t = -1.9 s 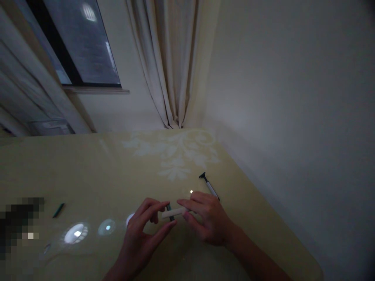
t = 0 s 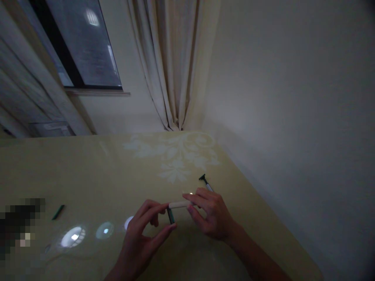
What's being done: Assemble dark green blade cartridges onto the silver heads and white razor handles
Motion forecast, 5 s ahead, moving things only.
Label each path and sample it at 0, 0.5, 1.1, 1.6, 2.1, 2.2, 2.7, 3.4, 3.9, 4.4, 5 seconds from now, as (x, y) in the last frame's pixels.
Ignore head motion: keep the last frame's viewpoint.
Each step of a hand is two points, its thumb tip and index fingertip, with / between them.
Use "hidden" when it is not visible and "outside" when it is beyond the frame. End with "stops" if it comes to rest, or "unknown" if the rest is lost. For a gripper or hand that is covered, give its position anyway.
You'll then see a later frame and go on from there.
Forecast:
white stick-shaped handle: (187, 204) (181, 214) (182, 213) (183, 212) (185, 209) (182, 213) (186, 206) (183, 210) (186, 206) (181, 215) (181, 215)

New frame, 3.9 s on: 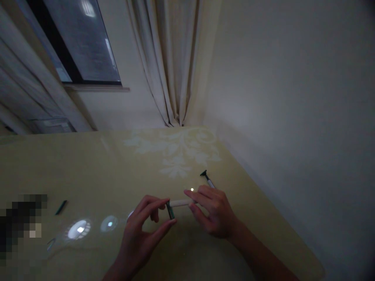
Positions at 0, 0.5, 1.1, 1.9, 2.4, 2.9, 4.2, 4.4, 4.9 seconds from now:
white stick-shaped handle: (187, 202) (182, 211) (183, 211) (185, 208) (187, 206) (185, 207) (189, 203) (191, 202) (184, 209)

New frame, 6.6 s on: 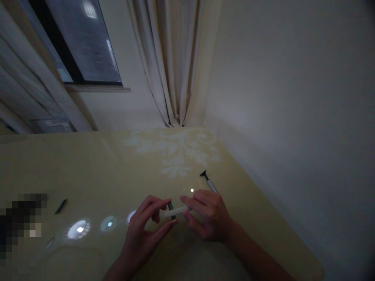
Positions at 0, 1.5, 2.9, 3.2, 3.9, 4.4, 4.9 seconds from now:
white stick-shaped handle: (182, 210) (188, 204) (186, 208) (189, 203) (186, 207) (188, 204) (183, 212)

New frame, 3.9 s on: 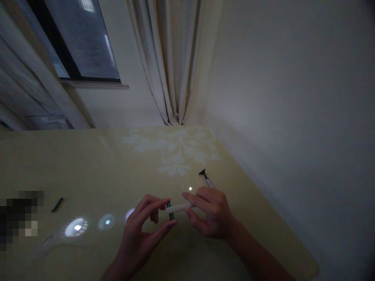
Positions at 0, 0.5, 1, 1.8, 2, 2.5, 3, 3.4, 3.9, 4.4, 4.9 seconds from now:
right hand: (189, 209)/(184, 196) (188, 209)/(183, 195) (187, 210)/(182, 197) (190, 211)/(184, 197) (190, 212)/(183, 198) (189, 209)/(183, 196) (188, 208)/(184, 194) (188, 206)/(184, 193) (186, 205)/(183, 196) (185, 205)/(186, 205) (185, 206)/(186, 206)

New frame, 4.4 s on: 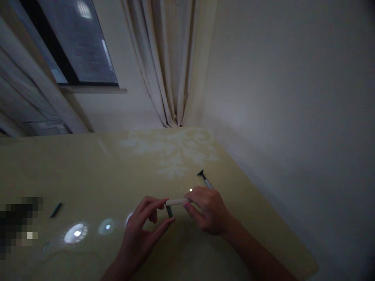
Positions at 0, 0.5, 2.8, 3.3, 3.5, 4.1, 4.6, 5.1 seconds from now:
dark green blade cartridge: (169, 210) (170, 209) (165, 201) (165, 203) (165, 203) (161, 202) (165, 206) (165, 205)
white stick-shaped handle: (184, 201) (183, 204) hidden hidden hidden (180, 197) (177, 206) (180, 205)
left hand: (170, 213)/(169, 199) (170, 214)/(169, 200) (167, 207)/(164, 194) (167, 207)/(164, 193) (167, 207)/(165, 194) (163, 207)/(160, 192) (166, 209)/(165, 195) (166, 209)/(166, 196)

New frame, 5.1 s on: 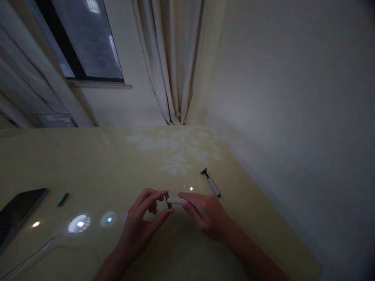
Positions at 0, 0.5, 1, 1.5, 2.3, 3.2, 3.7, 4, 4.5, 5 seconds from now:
dark green blade cartridge: (168, 201) (169, 202) (168, 202) (170, 205) (173, 206) (173, 207) (172, 207) stops
white stick-shaped handle: (183, 202) (180, 206) (179, 209) (184, 201) (183, 203) (182, 206) (179, 210) (179, 210) (186, 202) (184, 208)
left hand: (169, 205)/(169, 192) (167, 207)/(169, 194) (168, 206)/(169, 193) (170, 208)/(171, 195) stops

